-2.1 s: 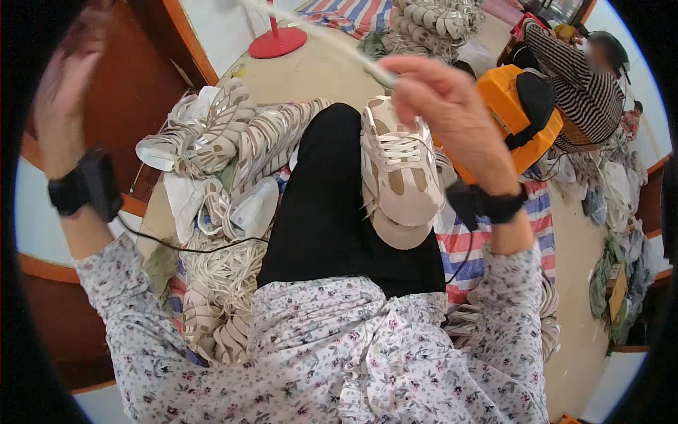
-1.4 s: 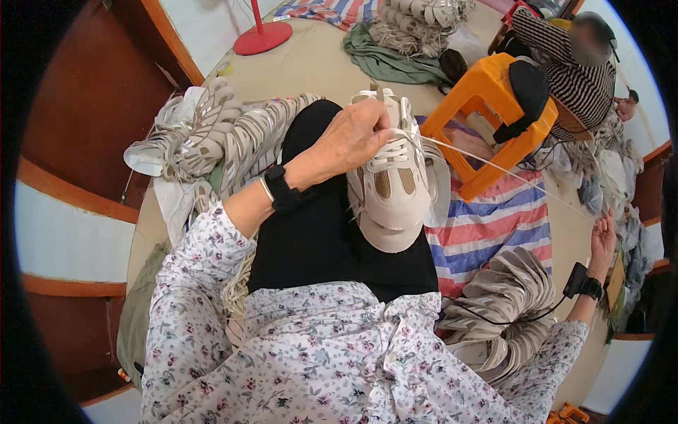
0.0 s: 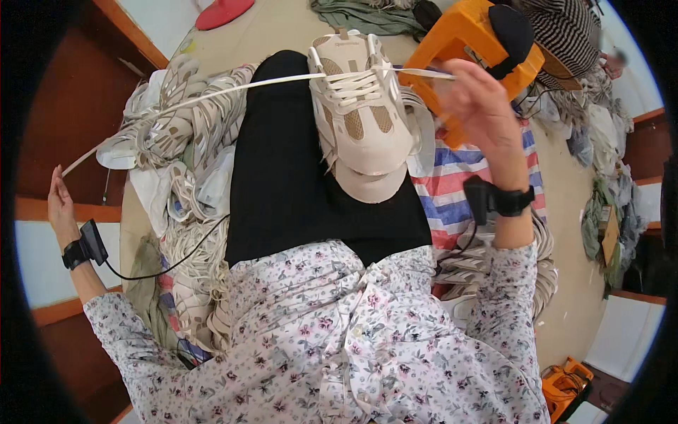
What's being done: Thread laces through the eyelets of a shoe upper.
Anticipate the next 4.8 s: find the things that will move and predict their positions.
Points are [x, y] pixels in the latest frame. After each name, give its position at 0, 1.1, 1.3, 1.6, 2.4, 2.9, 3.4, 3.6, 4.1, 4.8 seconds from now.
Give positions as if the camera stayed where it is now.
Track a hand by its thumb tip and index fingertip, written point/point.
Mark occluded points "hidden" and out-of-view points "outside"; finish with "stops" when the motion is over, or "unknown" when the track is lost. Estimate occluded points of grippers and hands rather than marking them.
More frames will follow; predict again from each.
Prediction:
white flat shoelace: [352, 81] [352, 91] [356, 97] [365, 106] [360, 111] [339, 107] [347, 91] [346, 104] [355, 108] [364, 109]
beige sneaker upper: [360, 108] [361, 110] [363, 114] [368, 124] [366, 126] [361, 123] [363, 117] [354, 118] [360, 121] [364, 119]
left hand: [57, 180]/[58, 167] [308, 76]/[316, 85] [305, 86]/[315, 96] [312, 96]/[323, 105] [313, 96]/[325, 106] [306, 89]/[317, 100] [331, 95]/[339, 109] [297, 98]/[306, 108] [307, 102]/[315, 114] [316, 104]/[326, 119]
right hand: [457, 77]/[446, 73] [395, 76]/[389, 79] [391, 75]/[387, 71] [401, 78]/[398, 72] [383, 84]/[376, 73] [360, 109]/[353, 93] [262, 294]/[252, 275] [417, 116]/[413, 110] [399, 112]/[391, 95] [426, 99]/[424, 92]

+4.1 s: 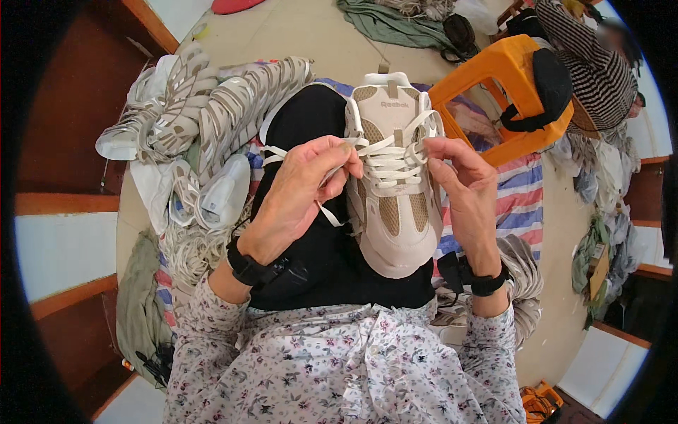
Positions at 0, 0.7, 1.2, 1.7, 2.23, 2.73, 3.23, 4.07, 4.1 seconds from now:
white flat shoelace: [390, 158] [399, 160] [393, 160] [381, 149] [377, 149] [365, 152] [341, 164] [394, 163] [394, 163]
left hand: [345, 146]/[351, 159] [354, 151]/[361, 166] [357, 155]/[363, 173] [215, 141]/[222, 136] [138, 156]/[150, 149] [108, 218]/[115, 179] [117, 220]/[117, 198] [371, 144]/[364, 149] [371, 143]/[364, 148]
right hand: [430, 166]/[426, 148] [457, 155]/[456, 149] [430, 141]/[430, 136] [443, 141]/[443, 135] [425, 143]/[431, 139] [422, 140]/[425, 136] [374, 181]/[374, 171] [350, 280]/[363, 276] [350, 280]/[363, 276]

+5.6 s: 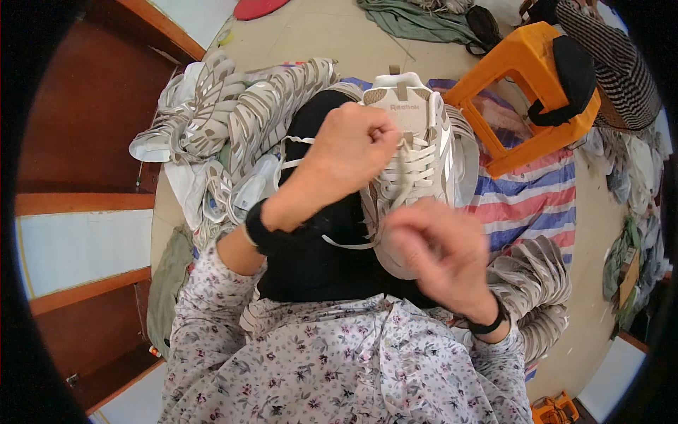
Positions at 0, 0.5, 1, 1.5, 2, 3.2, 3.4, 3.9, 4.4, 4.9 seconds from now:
white flat shoelace: [407, 164] [398, 170] [406, 171] [398, 153] [400, 153] [409, 156] [412, 158] [409, 159] [401, 157] [400, 155]
left hand: [395, 133]/[391, 141] [393, 186]/[401, 181] [385, 155]/[385, 144] [314, 120]/[312, 113] [153, 155]/[148, 140] [361, 136]/[368, 116] [378, 153]/[377, 142] [388, 150]/[386, 154] [347, 128]/[346, 129] [369, 132]/[366, 155]
right hand: [398, 234]/[395, 223] [426, 155]/[419, 137] [425, 153]/[411, 136] [476, 149]/[466, 125] [526, 145]/[523, 131] [510, 131]/[511, 133] [508, 141]/[507, 144] [485, 156]/[485, 153] [434, 137]/[436, 132] [434, 137]/[433, 129]

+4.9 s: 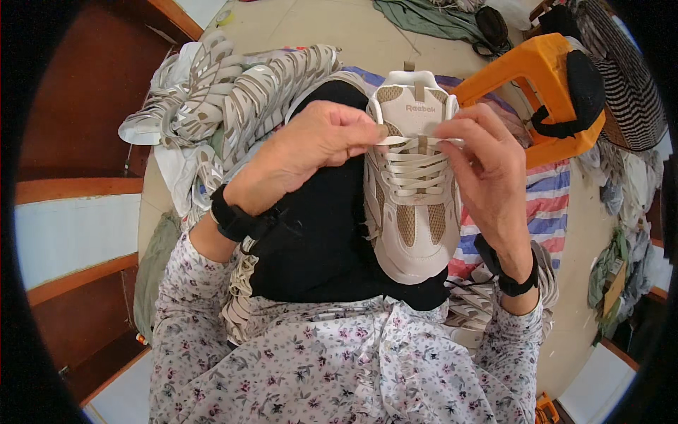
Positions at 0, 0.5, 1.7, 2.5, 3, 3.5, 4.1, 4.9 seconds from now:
white flat shoelace: [414, 159] [396, 158] [415, 157] [416, 154] [411, 153] [409, 151] [415, 154] [406, 147]
left hand: [383, 132]/[377, 155] [368, 105]/[369, 108] [401, 141]/[399, 138] [382, 126]/[373, 107] [357, 142]/[345, 165] [161, 137]/[175, 125] [79, 186]/[82, 171] [326, 102]/[334, 102]
right hand: [450, 144]/[451, 136] [420, 164]/[410, 146] [443, 138]/[448, 124] [496, 142]/[499, 139] [500, 140]/[495, 135] [540, 141]/[531, 124] [592, 189]/[592, 180] [481, 147]/[473, 142]

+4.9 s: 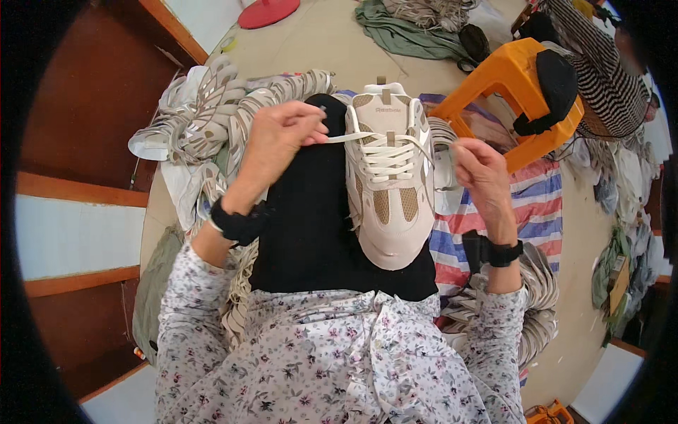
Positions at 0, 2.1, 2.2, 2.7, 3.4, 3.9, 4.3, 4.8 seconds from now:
white flat shoelace: [388, 152] [392, 161] [392, 161] [384, 163] [375, 171] [365, 165] [394, 154] [392, 153]
left hand: [316, 114]/[324, 115] [354, 142]/[345, 147] [355, 143]/[345, 146] [353, 145]/[350, 158] [344, 144]/[344, 147] [344, 146]/[345, 149] [364, 160]/[359, 154] [350, 150]/[357, 149]
right hand: [458, 149]/[451, 145] [436, 139]/[439, 127] [429, 136]/[432, 123] [388, 136]/[390, 130] [366, 142]/[365, 136] [372, 143]/[367, 137] [472, 74]/[462, 80] [482, 74]/[476, 81]

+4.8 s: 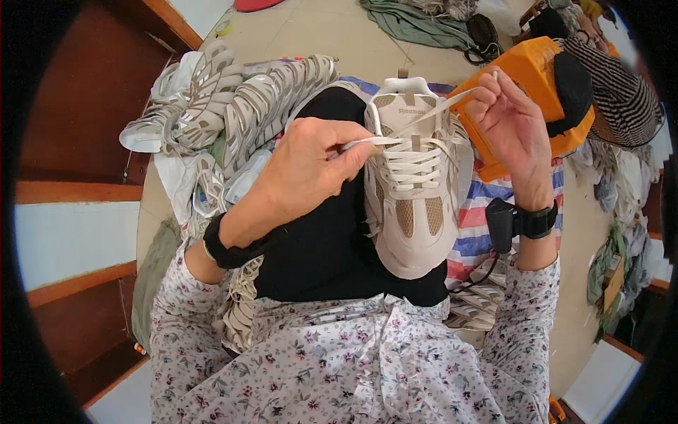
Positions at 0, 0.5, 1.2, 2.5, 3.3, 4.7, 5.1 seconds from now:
left hand: [366, 148]/[373, 147] [365, 148]/[366, 147] [412, 137]/[420, 130] [354, 113]/[356, 109] [133, 116]/[131, 116] [336, 143]/[349, 144] [355, 136]/[358, 148]
right hand: [507, 76]/[500, 82] [573, 87]/[573, 95] [492, 125]/[487, 118] [443, 151]/[450, 152] [448, 152]/[445, 136] [582, 194]/[579, 181] [527, 191]/[523, 184]

